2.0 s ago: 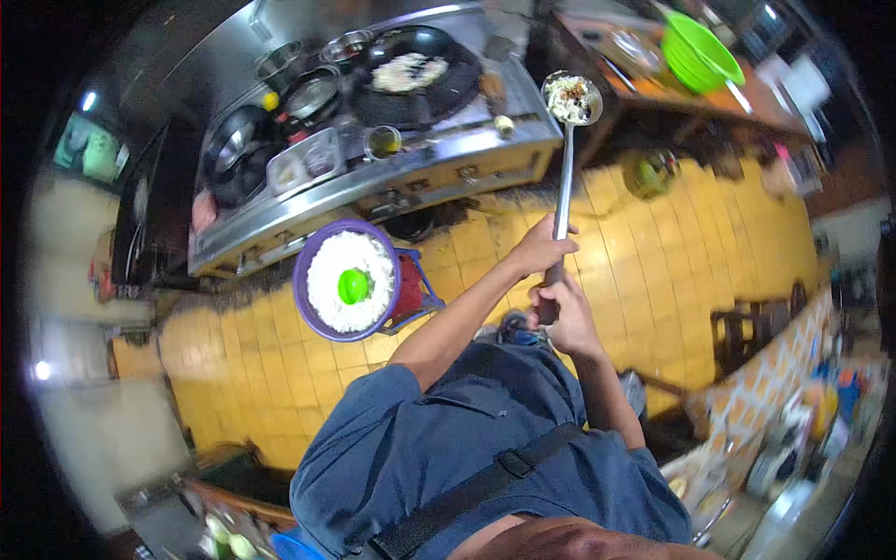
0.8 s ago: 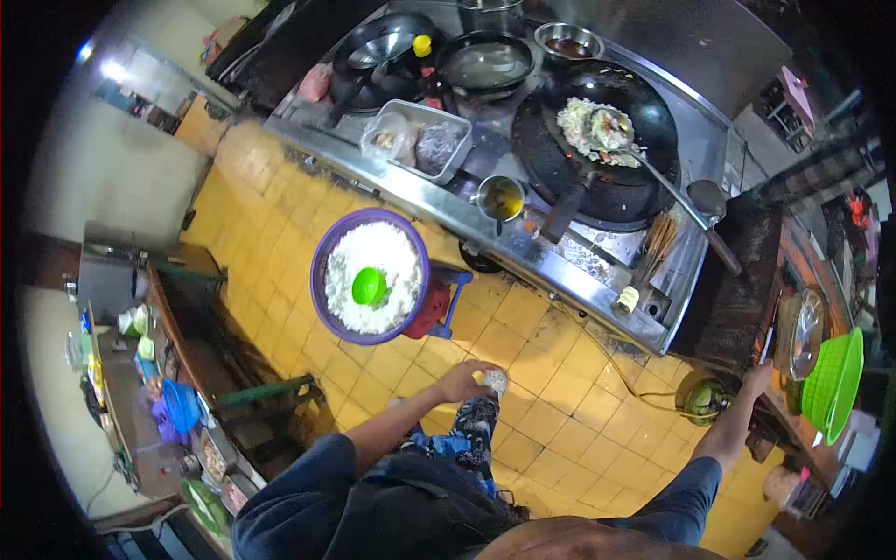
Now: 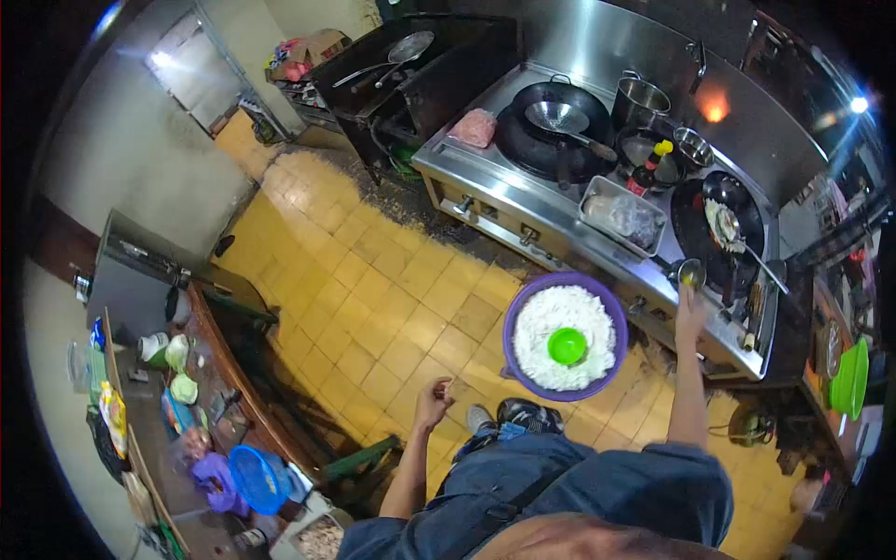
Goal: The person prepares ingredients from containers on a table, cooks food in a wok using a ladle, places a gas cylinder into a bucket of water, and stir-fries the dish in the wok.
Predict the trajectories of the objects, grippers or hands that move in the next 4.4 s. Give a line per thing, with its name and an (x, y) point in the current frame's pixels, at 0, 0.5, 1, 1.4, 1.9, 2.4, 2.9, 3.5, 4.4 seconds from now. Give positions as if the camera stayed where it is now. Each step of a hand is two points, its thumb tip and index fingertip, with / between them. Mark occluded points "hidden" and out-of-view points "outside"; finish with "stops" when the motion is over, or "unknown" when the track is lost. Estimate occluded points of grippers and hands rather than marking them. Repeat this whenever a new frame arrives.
perforated steel skimmer with wooden handle: (567, 126) (566, 124) (533, 108) (471, 29) (406, 43) (419, 65) (416, 56) (413, 47) (413, 47)
white long-neck gas lighter: (721, 235) (600, 140) (594, 116) (513, 18) (416, 23) (411, 55) (467, 57) (584, 78) (595, 104)
black wok with long handle and loop handle: (560, 120) (560, 120) (560, 120) (560, 120) (560, 120) (560, 120) (560, 120) (559, 115) (520, 80)
left hand: (452, 395)/(450, 378) (363, 376)/(354, 372) (389, 269)/(393, 272) (451, 213)/(453, 216) (476, 209)/(480, 215) (491, 215)/(494, 221) (497, 216)/(501, 222) (562, 161)/(566, 178) (477, 136)/(474, 135)
right hand: (683, 284)/(684, 286) (606, 150)/(616, 150) (573, 131)/(573, 140) (502, 39)/(508, 48) (408, 39)/(411, 43) (402, 61)/(411, 68) (402, 28)/(405, 36) (584, 89)/(587, 89) (599, 110)/(600, 112)

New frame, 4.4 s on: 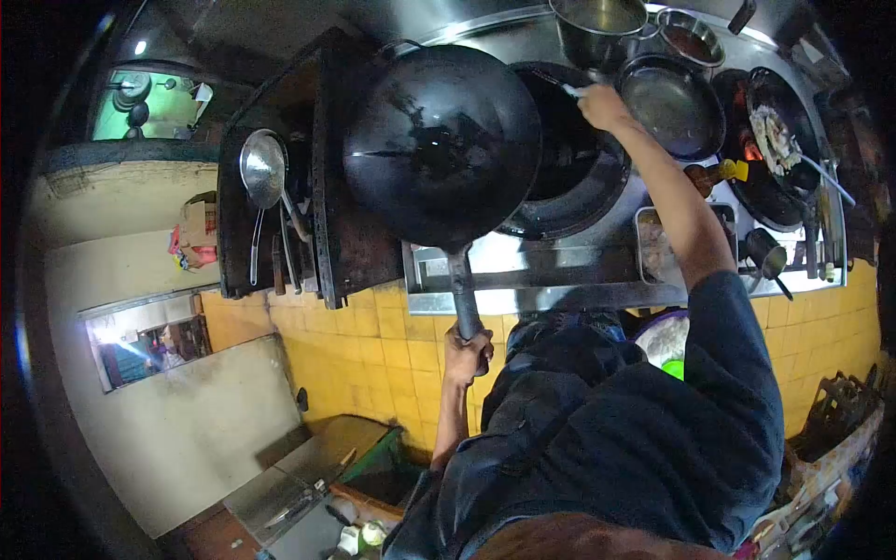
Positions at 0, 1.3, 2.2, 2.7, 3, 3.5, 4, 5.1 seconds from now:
white long-neck gas lighter: (568, 90) hidden (580, 160) (658, 215) (672, 285) (709, 409) outside hidden
black wok with long handle and loop handle: (442, 146) (414, 141) (440, 138) (518, 133) (530, 134) (526, 125) stops
left hand: (487, 330)/(483, 331) (476, 325)/(469, 323) (485, 312)/(479, 316) (517, 293)/(511, 294) (533, 283)/(529, 291) (558, 273)/(552, 283) (561, 264)/(554, 278) (578, 370)/(575, 356)
right hand: (581, 98)/(580, 95) (557, 167)/(555, 156) (581, 146)/(590, 146) (674, 234)/(679, 238) (678, 317)/(687, 303) (698, 436)/(713, 427) outside outside

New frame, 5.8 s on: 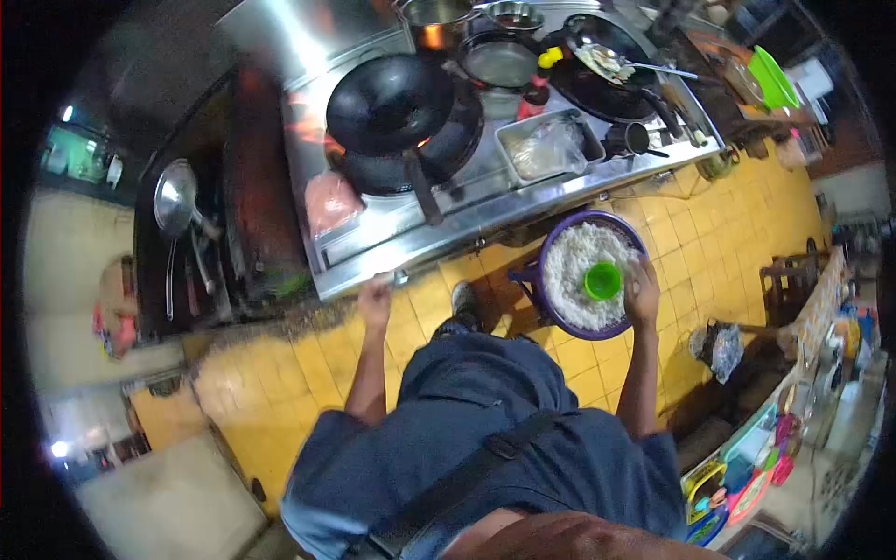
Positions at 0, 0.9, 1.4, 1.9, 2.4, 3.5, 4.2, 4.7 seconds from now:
perforated steel skimmer with wooden handle: (181, 202) (181, 202) (181, 202) (181, 202) (181, 202) (176, 213) (191, 206) (164, 226)
all-steel ladle: (202, 263) (202, 263) (202, 263) (202, 263) (202, 263) (195, 247) (190, 231) (188, 176)
left hand: (387, 284)/(381, 279) (392, 269)/(388, 272) (395, 272)/(389, 273) (305, 293)/(307, 302) (193, 284)/(200, 289) (176, 264)/(178, 274) (179, 284)/(176, 287) (165, 299)/(167, 305)
right hand: (629, 271)/(632, 258) (693, 116)/(699, 114) (679, 100)/(681, 94) (636, 51)/(638, 45) (242, 162)/(232, 157) (193, 272)/(197, 274) (182, 249)/(183, 252) (190, 215)/(196, 204)

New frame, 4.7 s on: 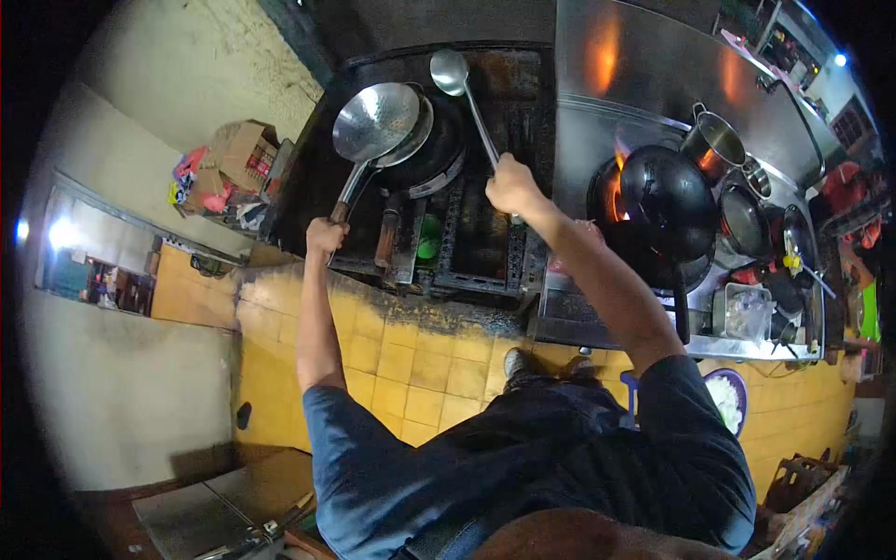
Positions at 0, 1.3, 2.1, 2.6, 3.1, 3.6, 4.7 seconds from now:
perforated steel skimmer with wooden handle: (370, 137) (414, 153) (407, 160) stops
all-steel ladle: (476, 119) (780, 200) (803, 222) (716, 251) (692, 264) (684, 253) (684, 253)
left hand: (345, 224)/(341, 231) (415, 245)/(388, 230) (440, 331)/(417, 334) (449, 430)/(446, 432) (512, 489)/(514, 486) (570, 523)/(569, 527) (590, 550)/(590, 552)
right hand: (494, 175)/(503, 168) (790, 218)/(789, 221) (827, 256)/(824, 257) (750, 301)/(748, 303) (710, 323)/(709, 325) (633, 380)/(636, 371) (641, 360)/(649, 355)

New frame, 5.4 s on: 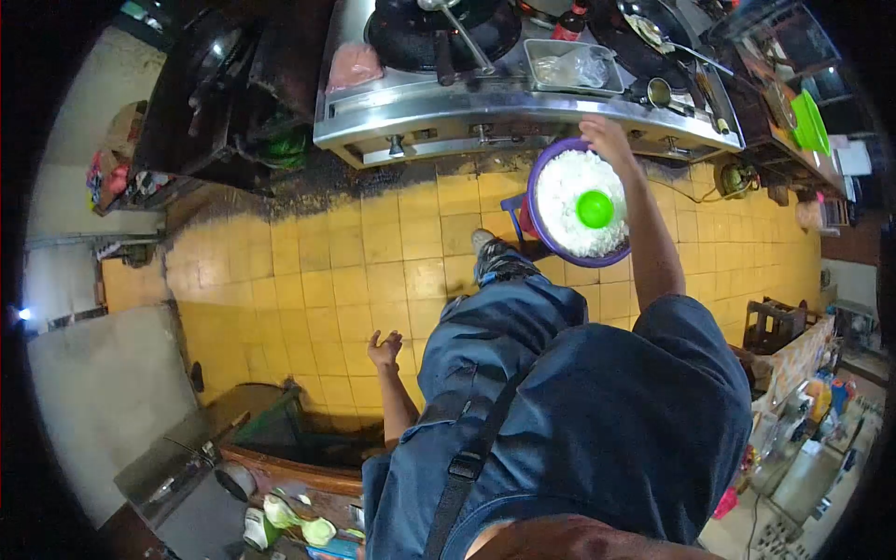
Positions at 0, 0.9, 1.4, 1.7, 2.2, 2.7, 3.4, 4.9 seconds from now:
left hand: (391, 332)/(379, 325) (432, 332)/(427, 333) (398, 279)/(395, 280) (385, 266)/(381, 264) (367, 282)/(368, 282) (375, 257)/(375, 253) (391, 238)/(391, 237) (412, 242)/(413, 241)
right hand: (583, 125)/(580, 117) (541, 75)/(549, 78) (549, 74)/(553, 74) (539, 71)/(540, 66) (550, 63)/(558, 65) (567, 57)/(579, 57) outside outside

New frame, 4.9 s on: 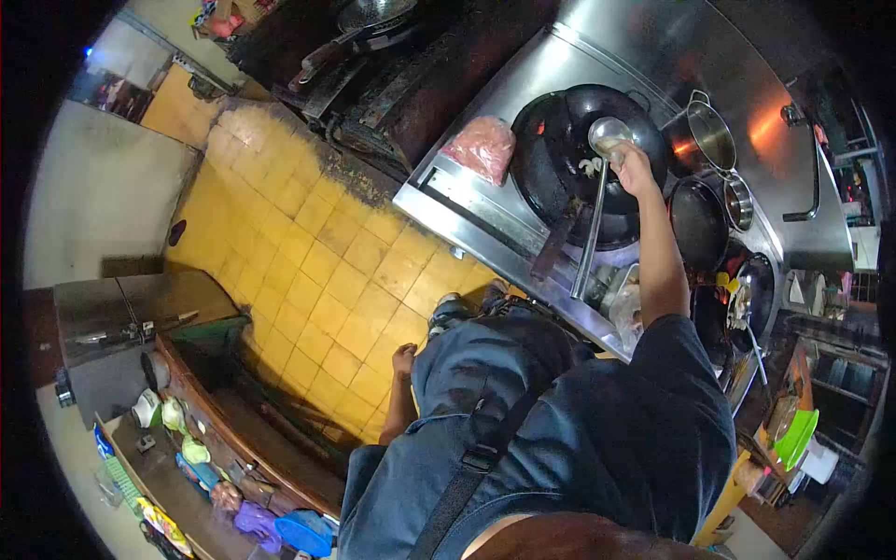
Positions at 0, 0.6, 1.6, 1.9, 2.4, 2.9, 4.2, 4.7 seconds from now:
all-steel ladle: (598, 203) (598, 203) (598, 203) (598, 203) (598, 203) (623, 202) (617, 228) (617, 228)
left hand: (413, 341)/(414, 339) (396, 335)/(398, 333) (400, 290)/(400, 289) (404, 285)/(407, 279) (397, 289)/(397, 291) (422, 296)/(421, 289) outside/(694, 554) outside
right hand: (616, 144)/(611, 135) (605, 143)/(603, 134) (668, 320)/(673, 319) (665, 296)/(670, 292) (622, 248)/(630, 248) (628, 275)/(628, 274) (716, 272)/(720, 264) (690, 239)/(692, 232)

